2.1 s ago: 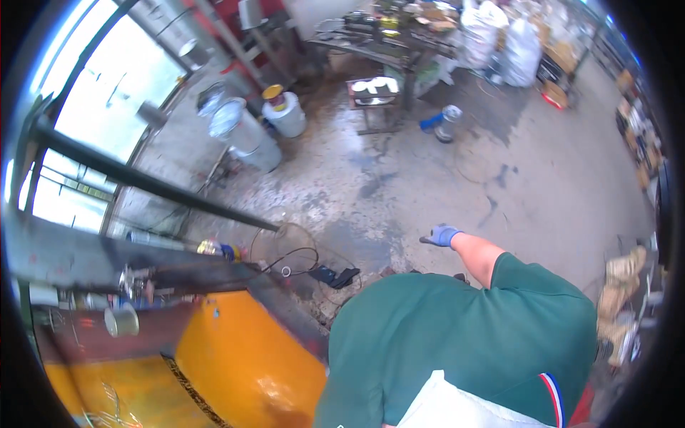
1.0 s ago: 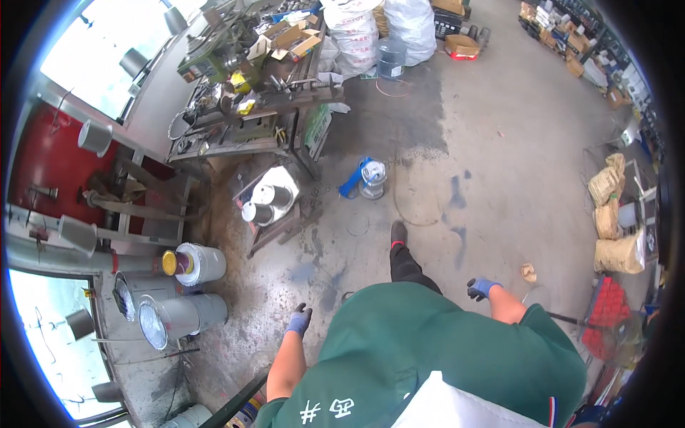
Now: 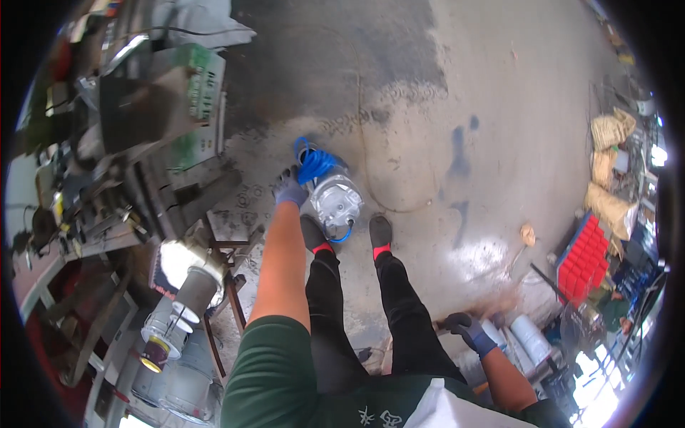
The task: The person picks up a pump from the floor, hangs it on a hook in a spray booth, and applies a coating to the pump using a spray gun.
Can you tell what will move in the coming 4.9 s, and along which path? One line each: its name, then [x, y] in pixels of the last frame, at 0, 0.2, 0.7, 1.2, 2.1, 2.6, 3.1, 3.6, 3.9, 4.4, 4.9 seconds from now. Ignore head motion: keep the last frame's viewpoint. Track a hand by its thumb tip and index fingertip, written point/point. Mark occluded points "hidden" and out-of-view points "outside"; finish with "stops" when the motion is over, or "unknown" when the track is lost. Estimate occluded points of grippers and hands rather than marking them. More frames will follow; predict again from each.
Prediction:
silver submersible pump: [335, 198] [335, 198] [335, 198] [336, 192] [391, 246] [510, 378] [481, 427] outside outside outside outside
coiled blue power cable: [317, 164] [312, 169] [296, 254] [363, 226] [383, 283] [509, 383] [499, 419] outside outside outside outside
left hand: [307, 191]/[293, 168] [306, 184]/[296, 169] [291, 251]/[297, 245] [375, 236]/[362, 227] [366, 300]/[363, 268] [502, 404]/[512, 386] outside/[506, 420] outside outside outside outside
right hand: [448, 328]/[447, 322] [447, 327]/[446, 321] [439, 310]/[437, 305] [447, 316]/[444, 310] [406, 355]/[403, 353] [439, 343]/[423, 328] [460, 387]/[462, 372] [423, 427]/[431, 420] outside outside outside

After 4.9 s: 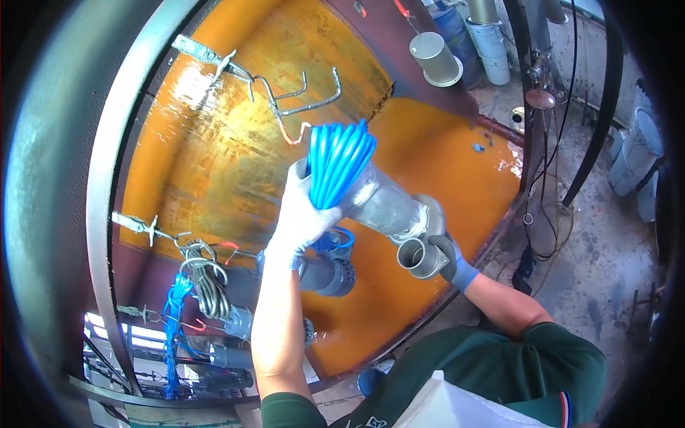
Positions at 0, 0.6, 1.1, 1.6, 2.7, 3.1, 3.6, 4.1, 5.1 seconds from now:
silver submersible pump: [385, 209] [330, 169] [318, 154] [313, 219] stops
coiled blue power cable: [336, 169] [321, 171] [311, 208] [397, 268] [449, 259] [416, 275] [419, 246] [375, 197] [434, 153]
left hand: [334, 208]/[319, 162] [316, 205]/[316, 178] [332, 225]/[315, 195] [390, 256]/[389, 247] [360, 291]/[385, 275] [345, 320]/[333, 311] [321, 292]/[340, 271] [337, 282]/[321, 281] [281, 154]/[249, 144]
right hand: [432, 238]/[424, 228] [396, 238]/[390, 228] [409, 226]/[403, 221] [443, 235]/[441, 239] [487, 231]/[460, 213] [524, 195]/[489, 190] [536, 183]/[487, 126] [480, 113]/[440, 118] [439, 189]/[425, 170]

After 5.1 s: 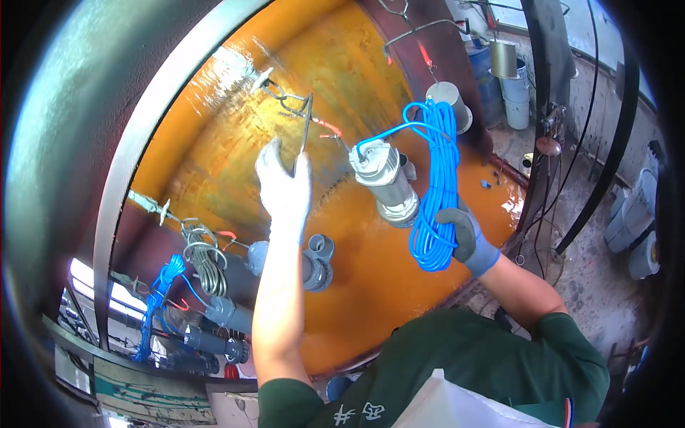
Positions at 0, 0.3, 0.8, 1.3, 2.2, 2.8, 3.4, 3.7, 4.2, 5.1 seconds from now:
coiled blue power cable: [440, 184] [447, 178] [391, 212] [261, 176] [299, 151] [304, 148] [267, 186] stops
metal hanger with red hook: [308, 117] [308, 126] [279, 149] [278, 149] [297, 139] stops
metal paint spray gun: [550, 131] [550, 131] [550, 131] [550, 131] [550, 131] [550, 131] [550, 131] [550, 131] [550, 131] [546, 194]
left hand: [302, 160]/[273, 144] [298, 182]/[281, 171] [319, 167]/[309, 143] [198, 168]/[215, 153] [289, 207]/[284, 185] [233, 182]/[231, 183] [292, 259]/[299, 250] [365, 343]/[361, 339] [381, 367]/[372, 362] [381, 405]/[381, 404]
right hand: [439, 217]/[429, 198] [451, 231]/[447, 195] [459, 210]/[435, 189] [346, 134]/[322, 110] [362, 141]/[346, 111] [361, 143]/[348, 125] [434, 135]/[430, 130] [516, 223]/[515, 224] [572, 137]/[572, 130] [563, 177]/[558, 173]

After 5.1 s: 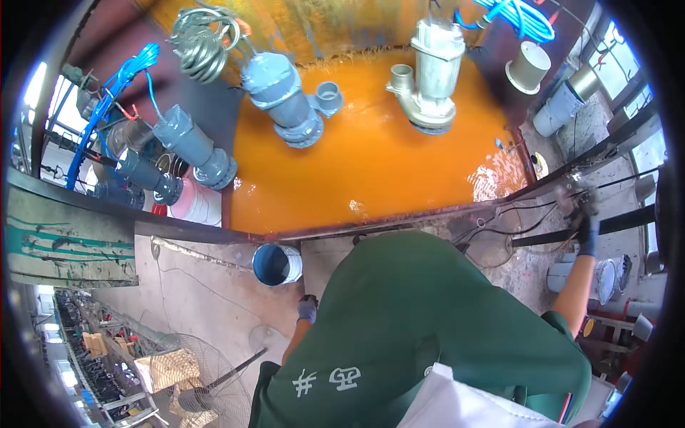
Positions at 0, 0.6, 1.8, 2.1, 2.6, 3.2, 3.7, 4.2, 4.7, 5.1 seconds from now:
silver submersible pump: [435, 77] [435, 77] [435, 77] [435, 77] [435, 77] [435, 77] [435, 77] [435, 77] [394, 89] [393, 81]
coiled blue power cable: [514, 13] [514, 13] [514, 13] [514, 13] [514, 13] [514, 13] [514, 13] [498, 42] [527, 83] [502, 52]
metal paint spray gun: [576, 195] hidden [454, 268] [453, 265] [463, 266] [462, 261] [489, 247] [468, 228] [448, 212] [446, 222]
left hand: [311, 297]/[312, 296] [251, 308]/[247, 304] [240, 238]/[237, 234] [132, 289]/[122, 295] [102, 280]/[87, 287] [90, 289]/[83, 288] [272, 220]/[264, 209] [489, 19]/outside [437, 32]/[444, 3] [349, 23]/outside
right hand: [577, 198]/[573, 191] [468, 256]/[469, 254] [458, 254]/[458, 247] [455, 247]/[456, 244] [458, 246]/[459, 243] [452, 261]/[455, 257] [467, 250]/[469, 243] [463, 235]/[461, 231] [448, 226]/[448, 225] [457, 227]/[456, 228]

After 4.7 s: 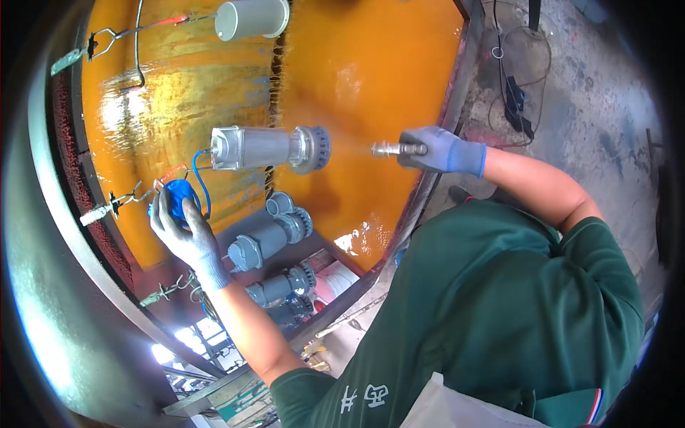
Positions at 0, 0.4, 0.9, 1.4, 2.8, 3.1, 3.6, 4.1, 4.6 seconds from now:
silver submersible pump: [268, 148] [267, 133] [265, 149] [262, 171] [261, 160] [260, 163] [261, 152] [263, 149] [266, 160]
coiled blue power cable: [178, 200] [170, 199] [166, 182] [175, 146] stops
metal paint spray gun: [398, 149] [408, 155] [403, 123] [405, 136] [404, 141] [395, 142] [385, 156] [379, 132] [369, 135]
left hand: [184, 200]/[162, 190] [191, 233]/[173, 229] [188, 233]/[177, 233] [214, 184]/[203, 182] [204, 168]/[208, 164] [203, 171]/[207, 167] [204, 161]/[211, 153] [202, 166]/[207, 157] [214, 174]/[213, 176]
right hand: [405, 166]/[411, 158] [413, 155]/[419, 151] [403, 139]/[407, 136] [401, 148]/[398, 149] [410, 158]/[420, 149] [399, 156]/[411, 146] [389, 157]/[400, 146] [380, 141]/[392, 133] [374, 152]/[383, 142]

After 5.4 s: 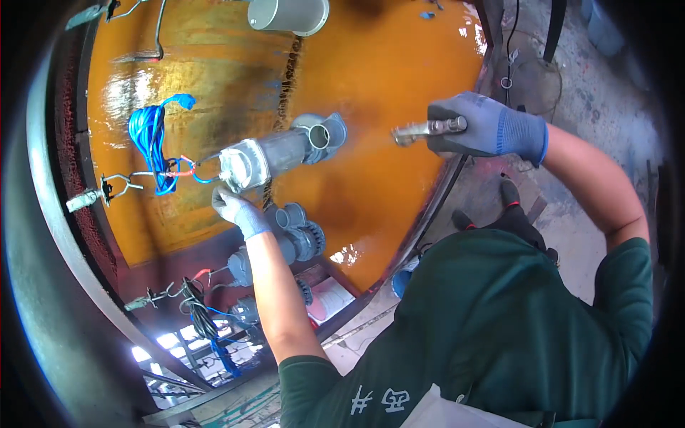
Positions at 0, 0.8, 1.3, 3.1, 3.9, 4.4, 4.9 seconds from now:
coiled blue power cable: [153, 144] [153, 144] [153, 144] [153, 144] [165, 209] [165, 173] [162, 160]
metal paint spray gun: [426, 129] [361, 164] [364, 158] [356, 159] [372, 158] [399, 120] [364, 91]
left hand: [222, 183]/[220, 181] [238, 164]/[239, 162] [242, 147]/[235, 151] [224, 140]/[222, 131] [205, 252]/[187, 251] [178, 227]/[175, 222] [178, 216]/[163, 219]
right hand: [436, 143]/[444, 130] [377, 178]/[384, 156] [376, 169]/[380, 146] [364, 176]/[372, 161] [380, 164]/[387, 151] [407, 139]/[414, 125] [378, 110]/[390, 99]

